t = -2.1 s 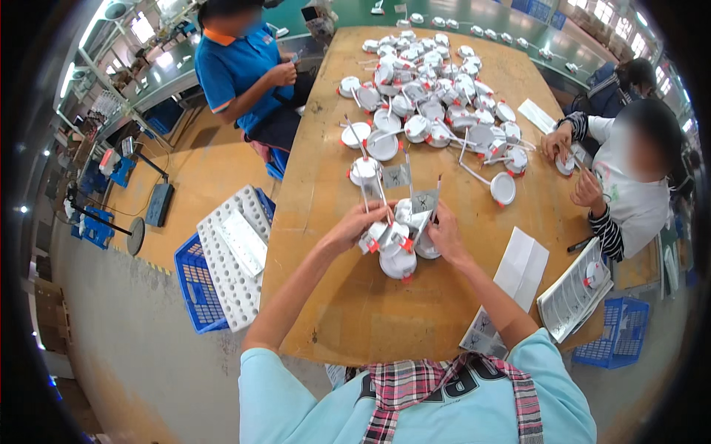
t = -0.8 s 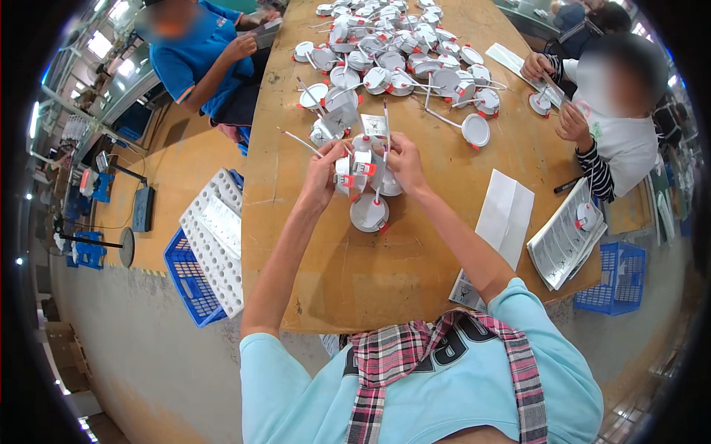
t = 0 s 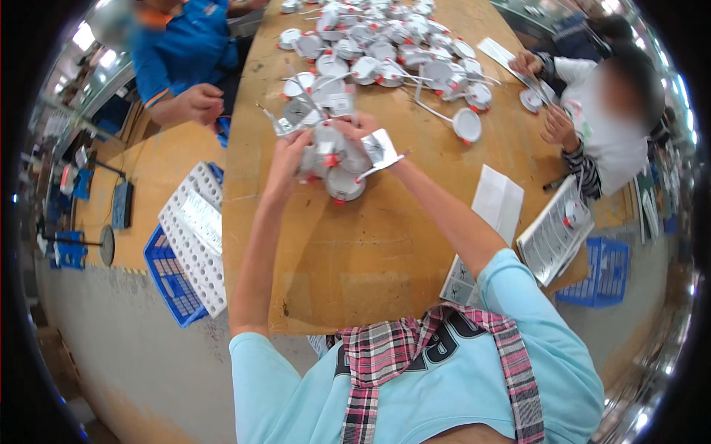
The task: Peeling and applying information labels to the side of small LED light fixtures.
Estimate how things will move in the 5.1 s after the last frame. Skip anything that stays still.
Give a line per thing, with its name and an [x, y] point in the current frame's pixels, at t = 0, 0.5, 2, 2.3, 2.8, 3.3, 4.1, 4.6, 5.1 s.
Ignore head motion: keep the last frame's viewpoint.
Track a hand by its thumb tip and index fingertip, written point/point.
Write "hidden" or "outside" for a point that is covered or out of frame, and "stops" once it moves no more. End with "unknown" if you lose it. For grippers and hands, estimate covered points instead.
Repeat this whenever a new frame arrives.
bunch of white LED downlights with tags: [332, 159] [354, 174] [354, 174] [354, 174] [354, 174] [354, 174] hidden hidden hidden
white LED downlight with red clips: [467, 124] [460, 118] [412, 240] [414, 239] [400, 220] [394, 217] stops
white label backing sheet: [490, 222] [490, 222] [490, 222] [490, 222] [490, 222] [489, 233] [484, 219] [478, 221] [478, 206]
silver information label: hidden [471, 268] [471, 268] [471, 268] [471, 268] [471, 268] [471, 268] [471, 268] [471, 247]
left hand: [305, 134]/[313, 141] [249, 180]/[243, 179] [421, 260]/[422, 221] [420, 257]/[419, 222] [411, 242]/[403, 207] [451, 240]/[447, 240] [451, 233]/[449, 229] [455, 234]/[453, 231] [458, 223]/[457, 222]
right hand: [328, 131]/[327, 127] [431, 120]/[433, 99] [450, 179]/[435, 188] [448, 178]/[438, 176] [493, 233]/[491, 224] [482, 245]/[481, 238] [446, 163]/[447, 149] [447, 138]/[437, 136] [476, 247]/[476, 234]

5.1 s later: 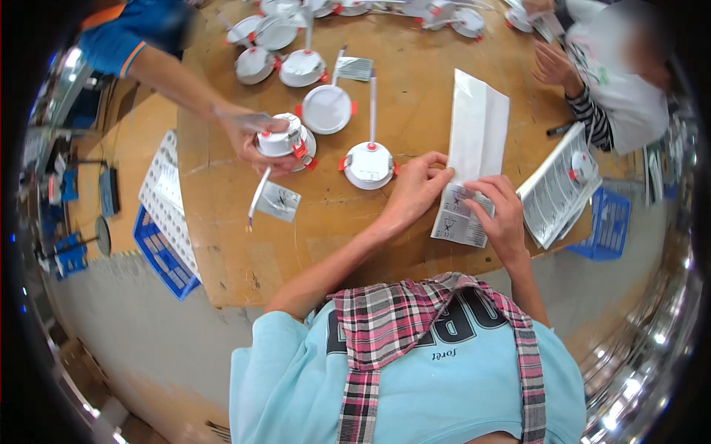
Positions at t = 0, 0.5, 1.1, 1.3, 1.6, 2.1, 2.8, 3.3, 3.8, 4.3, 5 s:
white label backing sheet: [474, 158] [474, 152] [475, 141] [470, 151] [471, 147] [468, 147] [470, 145] [470, 147] [476, 151] [474, 162] [488, 161]
silver information label: [464, 203] [463, 201] [467, 192] [467, 196] [467, 197] [466, 196] [466, 196] [465, 196] [464, 200] [485, 206] [495, 181]
left hand: [450, 173]/[450, 171] [456, 172]/[456, 168] [453, 167]/[453, 162] [452, 170]/[451, 164] [449, 171]/[449, 163] [449, 172]/[448, 163] [448, 172]/[446, 162] [448, 173]/[446, 162] [450, 174]/[447, 162] [448, 174]/[447, 165] [463, 178]/[450, 151]
right hand: [471, 203]/[472, 189] [475, 192]/[479, 186] [472, 194]/[479, 188] [467, 191]/[476, 187] [465, 193]/[473, 189] [464, 194]/[472, 191] [464, 191]/[471, 190] [463, 192]/[471, 189] [467, 195]/[471, 189] [485, 201]/[490, 197] [495, 158]/[495, 149]

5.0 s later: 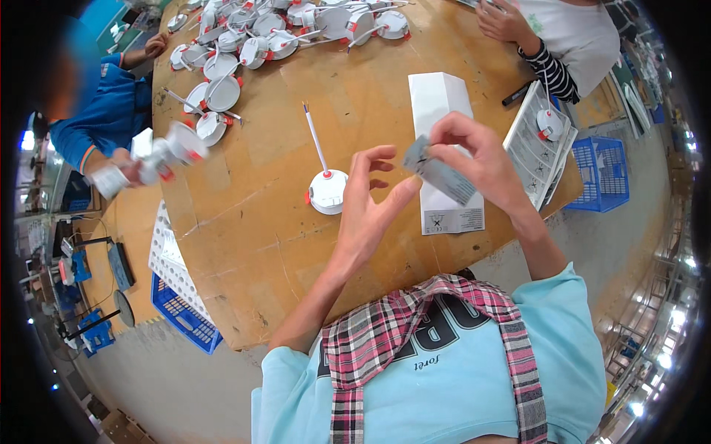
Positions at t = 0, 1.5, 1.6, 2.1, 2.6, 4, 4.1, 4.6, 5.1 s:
silver information label: [440, 172] [324, 138] [324, 137] [322, 138] [322, 138] [330, 138] [327, 135] [334, 123] [333, 124]
left hand: [409, 179]/[394, 157] [306, 139]/[308, 136] [306, 136]/[309, 135] [304, 139]/[306, 140] [305, 140]/[307, 140] [301, 135]/[312, 132] [288, 139]/[298, 136] [340, 179]/[308, 153] [343, 178]/[305, 147]
right hand: [434, 150]/[433, 140] [334, 127]/[343, 129] [335, 128]/[344, 129] [333, 129]/[340, 129] [334, 129]/[341, 129] [319, 135]/[335, 130] [322, 131]/[337, 126] [336, 114]/[351, 115] [325, 121]/[338, 116]

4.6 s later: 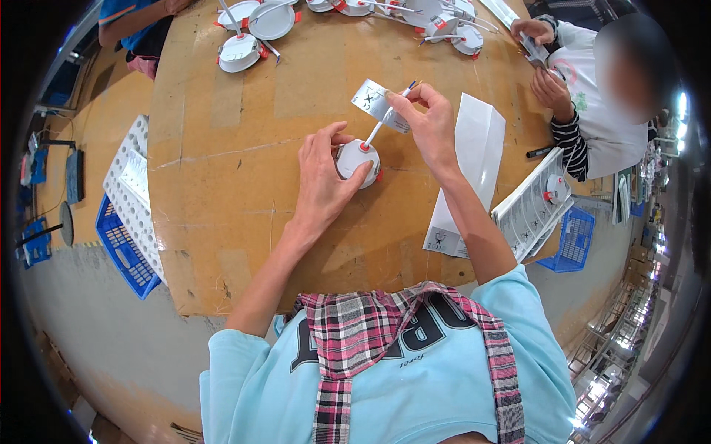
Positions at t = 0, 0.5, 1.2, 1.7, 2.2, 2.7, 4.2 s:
silver information label: [381, 105] [382, 107] [382, 106] [379, 107] [371, 107] [364, 116] [378, 99]
left hand: [365, 165]/[343, 124] [368, 165]/[342, 117] [369, 166]/[340, 118] [369, 167]/[338, 118] [357, 160]/[331, 117] [380, 100]/[398, 90] [362, 88]/[373, 88]
right hand: [390, 98]/[400, 105] [380, 101]/[387, 100] [377, 100]/[390, 102] [375, 112]/[385, 107] [384, 102]/[387, 98] [389, 118]/[388, 109] [402, 96]/[403, 94]

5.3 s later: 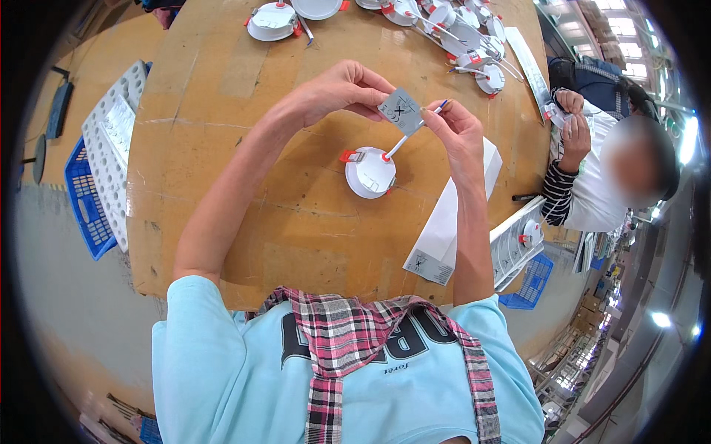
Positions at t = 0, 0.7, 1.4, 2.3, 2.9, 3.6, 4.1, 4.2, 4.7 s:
white LED downlight with red clips: [370, 172] [371, 173] [374, 172] [378, 165] [387, 167] [395, 168] [402, 169] [401, 169] [382, 168]
silver information label: [402, 112] [399, 112] [394, 111] [390, 105] [397, 109] [398, 113] [403, 116] [403, 116] [392, 111]
left hand: [388, 97]/[398, 100] [388, 90]/[389, 95] [383, 96]/[380, 102] [371, 84]/[372, 94] [375, 86]/[381, 97] [391, 96]/[382, 102] [390, 100]/[382, 104] [392, 99]/[384, 103] [387, 94]/[381, 101]
right hand: [425, 113]/[426, 113] [424, 112]/[423, 114] [420, 112]/[417, 112] [411, 114]/[416, 104] [418, 117]/[421, 106] [420, 113]/[413, 111] [423, 114]/[417, 116] [424, 115]/[417, 118] [409, 113]/[407, 114]

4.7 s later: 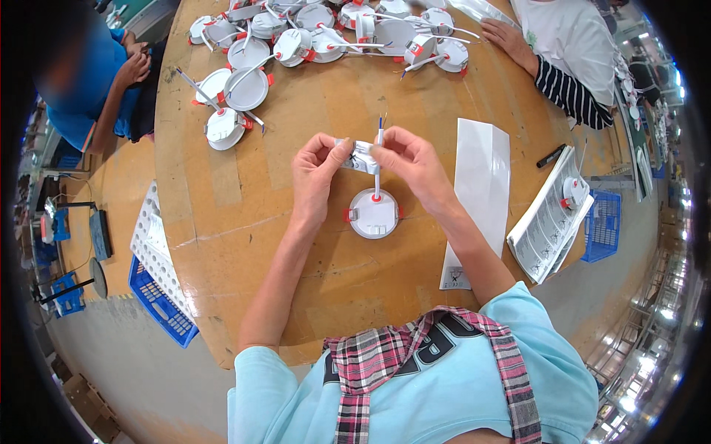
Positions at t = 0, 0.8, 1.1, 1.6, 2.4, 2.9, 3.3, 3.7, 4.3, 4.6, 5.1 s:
left hand: [347, 143]/[345, 151] [346, 148]/[346, 155] [352, 148]/[353, 155] [349, 154]/[345, 159] [368, 160]/[372, 153] [351, 157]/[362, 151] [347, 154]/[352, 152] [345, 154]/[349, 153] [364, 158]/[367, 160] [360, 154]/[361, 157] [357, 154]/[360, 155]
right hand: [372, 153]/[373, 152] [370, 160]/[370, 159] [377, 147]/[370, 143] [376, 151]/[375, 149] [381, 142]/[377, 143] [379, 140]/[374, 142] [362, 167]/[365, 163] [366, 155]/[369, 155] [384, 140]/[375, 139] [388, 147]/[378, 149] [381, 154]/[380, 147]

